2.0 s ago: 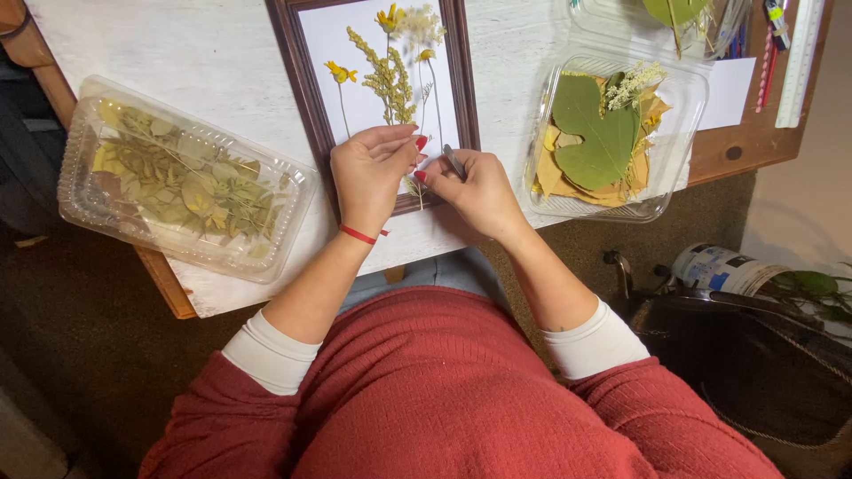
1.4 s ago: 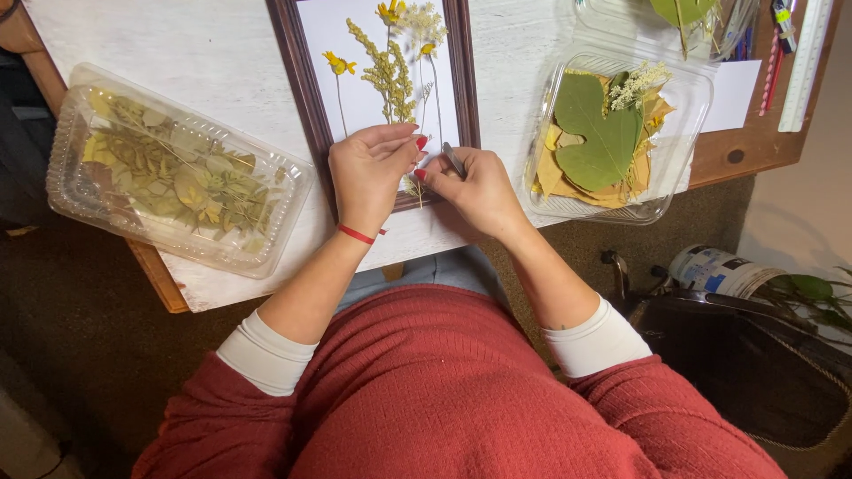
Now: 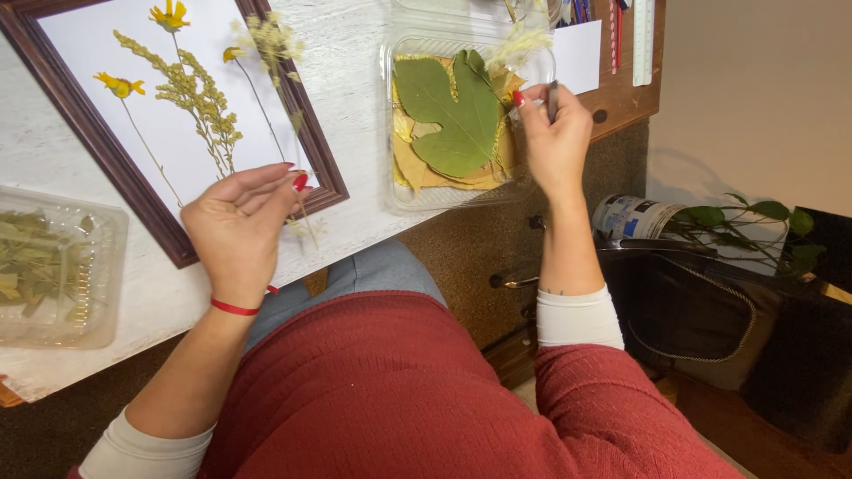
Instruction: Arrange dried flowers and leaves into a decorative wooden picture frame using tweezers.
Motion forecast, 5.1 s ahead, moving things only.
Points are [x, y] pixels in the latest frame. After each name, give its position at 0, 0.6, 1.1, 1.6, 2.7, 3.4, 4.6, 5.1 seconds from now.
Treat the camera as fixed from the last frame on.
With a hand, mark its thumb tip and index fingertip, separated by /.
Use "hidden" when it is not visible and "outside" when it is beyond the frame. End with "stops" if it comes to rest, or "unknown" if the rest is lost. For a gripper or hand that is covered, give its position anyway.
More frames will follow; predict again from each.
metal tweezers: [552, 101] outside [576, 141] [536, 185] [658, 31] [627, 32] hidden [495, 140]
white dried flower sprig: [274, 64] [408, 1] hidden hidden hidden hidden hidden hidden
large lobed green leaf: [450, 114] [450, 114] [450, 114] [450, 114] [599, 9] outside stops
large oval green leaf: hidden outside [490, 138] [489, 137] [570, 8] hidden outside outside
yellow dried petal: hidden hidden hidden hidden hidden hidden [416, 140] [446, 173]
left hand: [291, 183]/[288, 166] [414, 125]/[407, 106] [525, 13]/outside [509, 7]/[499, 23] [365, 138]/[369, 129] [365, 170]/[366, 160] [353, 192]/[356, 182] [429, 185]/[427, 164]
right hand: [523, 100]/[523, 102] outside [558, 155]/[559, 153] [521, 191]/[532, 179] [605, 46]/[610, 44] [577, 39]/[584, 36] [438, 147]/[433, 144] [465, 165]/[462, 167]

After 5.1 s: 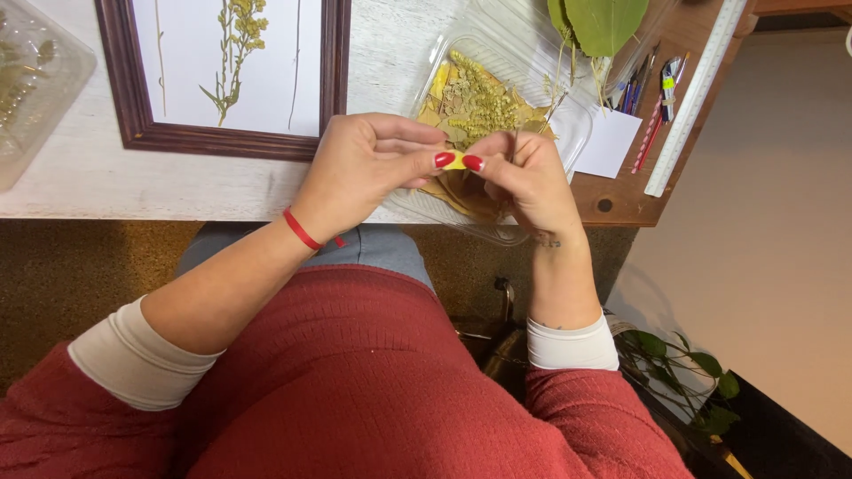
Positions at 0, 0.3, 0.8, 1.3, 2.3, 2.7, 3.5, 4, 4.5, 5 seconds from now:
metal tweezers: [514, 149] [458, 125] outside outside outside [567, 107] [475, 149] [501, 146] [525, 168] [537, 79]
yellow dried petal: [455, 160] [389, 127] outside outside outside outside hidden hidden hidden hidden
tan dried leaf: [424, 152] [424, 152] [424, 152] [424, 152] [424, 152] [424, 152] [424, 152] [456, 160] [484, 183] [478, 181]
left hand: [436, 156]/[442, 138] [361, 128]/[371, 116] [222, 100]/[232, 76] [204, 110]/[214, 86] [249, 132]/[260, 119] [348, 165]/[362, 151] [389, 190]/[396, 180] [386, 190]/[393, 180] [386, 190]/[393, 180] [376, 191]/[384, 182]
right hand: [476, 161]/[472, 163] [410, 139]/[406, 128] outside outside outside [589, 85]/[557, 93] [452, 155]/[453, 156] [473, 157]/[471, 162] [506, 178]/[508, 179] [525, 80]/[520, 66]

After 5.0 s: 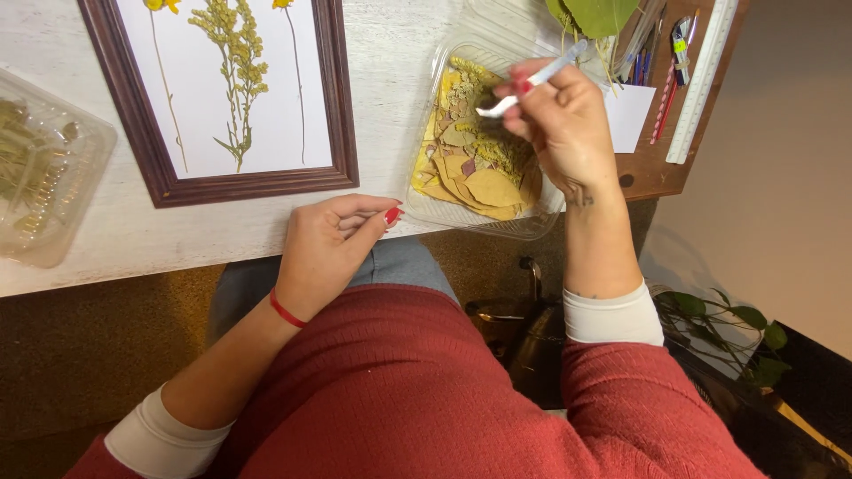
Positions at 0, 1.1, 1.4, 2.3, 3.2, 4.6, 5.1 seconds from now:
metal tweezers: [532, 81] [487, 53] [495, 52] [364, 96] [232, 94] hidden hidden
yellow dried petal: hidden hidden hidden [305, 153] [210, 172] hidden hidden
yellow dried petal: hidden hidden hidden [305, 158] [219, 174] [198, 163] [198, 166]
yellow dried petal: hidden hidden hidden [305, 163] [219, 177] [199, 167] [197, 169]
left hand: [388, 216]/[394, 204] [369, 216]/[376, 202] [370, 215]/[377, 202] [295, 180]/[305, 154] [220, 193]/[220, 169] [187, 176]/[207, 161] [192, 184]/[207, 165]
right hand: [520, 83]/[514, 70] [468, 77]/[477, 61] [473, 80]/[483, 61] [348, 127]/[353, 92] [227, 132]/[230, 94] unknown

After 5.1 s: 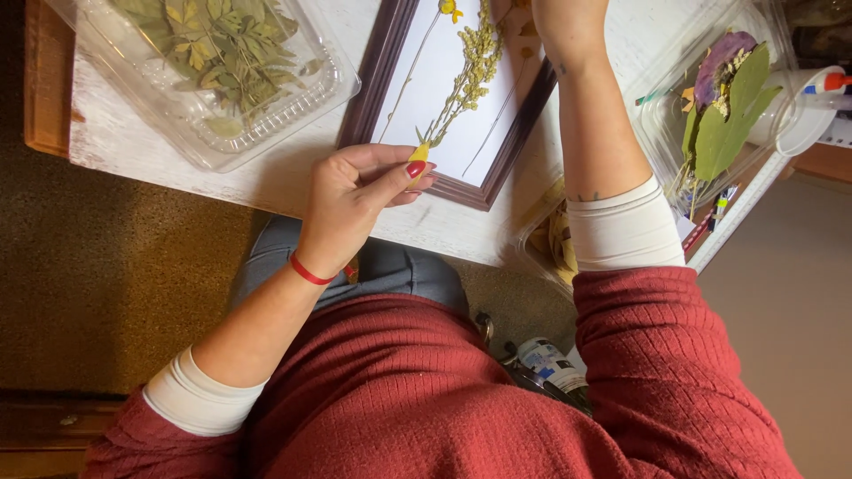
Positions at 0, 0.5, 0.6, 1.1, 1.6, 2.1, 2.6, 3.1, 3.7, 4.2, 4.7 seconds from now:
metal tweezers: hidden hidden hidden [527, 131] [539, 130] [541, 132] [588, 86] [574, 76] [575, 77] [577, 73] [570, 77]
yellow dried petal: [421, 154] [425, 156] [429, 158] [446, 168] [455, 164] [456, 161] [502, 96] [493, 87] [493, 89] [523, 79] [491, 89]
yellow dried petal: [418, 157] [423, 158] [428, 161] [443, 170] [449, 167] [452, 164] [434, 154] [425, 155] [429, 158] stops
left hand: [411, 168]/[423, 156] [418, 171]/[428, 156] [422, 172]/[433, 158] [449, 178]/[457, 165] [451, 172]/[462, 163] [453, 169]/[462, 163] [442, 164]/[449, 155] [440, 164]/[445, 154] [444, 166]/[450, 154] stops

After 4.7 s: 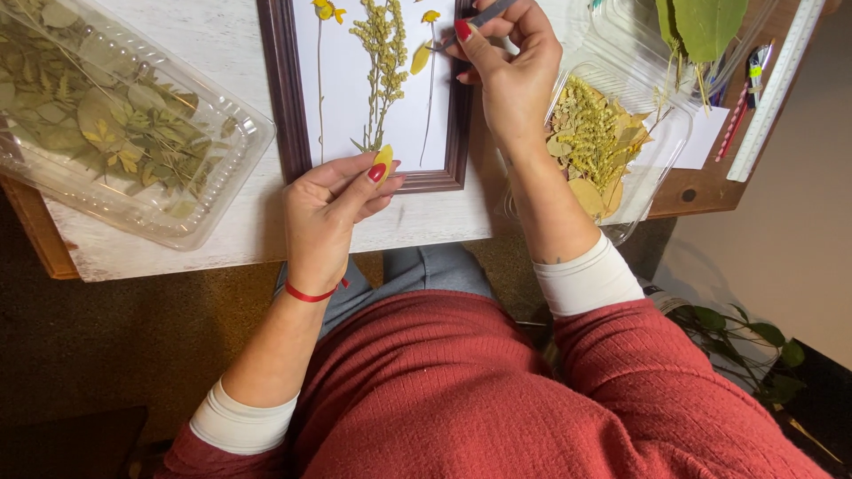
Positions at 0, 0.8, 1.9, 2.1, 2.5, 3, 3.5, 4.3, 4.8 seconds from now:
metal tweezers: [482, 16] [433, 77] [340, 4] [326, 8] outside [229, 137] [155, 262] [177, 291] [188, 271]
yellow dried petal: [383, 158] [382, 144] [349, 71] [341, 69] [325, 62] stops
clear clamshell box of small green leaves: [106, 117] [106, 117] [106, 117] [106, 117] [106, 117] [106, 117] [99, 138] [57, 162] [41, 153]
left hand: [374, 173]/[380, 158] [367, 164]/[359, 130] [351, 201]/[362, 184] [352, 206]/[363, 190] [322, 241]/[331, 230] [102, 241]/[108, 232] [161, 231]/[180, 229] [158, 241]/[171, 236] [176, 238]/[179, 223]
right hand: [467, 28]/[481, 12] [421, 102]/[425, 66] [341, 12]/[351, 2] [325, 13]/outside outside [216, 208]/[216, 202] [184, 261]/[133, 240] [172, 261]/[119, 248] [184, 241]/[138, 233]

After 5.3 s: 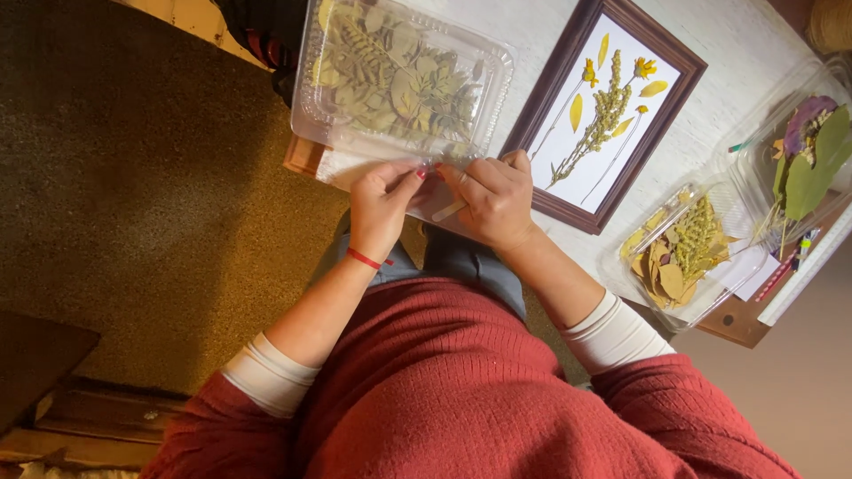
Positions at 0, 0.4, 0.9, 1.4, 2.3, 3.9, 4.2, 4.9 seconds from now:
metal tweezers: [449, 210] [458, 213] [450, 217] [368, 195] [377, 183] hidden hidden [523, 168]
left hand: [420, 174]/[425, 166] [424, 169]/[436, 172] [376, 180]/[385, 171] [345, 152]/[352, 144] [361, 143]/[369, 139] [365, 166]/[376, 163] [369, 179]/[377, 172] [412, 207]/[410, 201]
right hand: [451, 184]/[443, 166] [462, 186]/[451, 165] [437, 175]/[428, 158] [379, 157]/[364, 131] [386, 154]/[377, 130] unknown

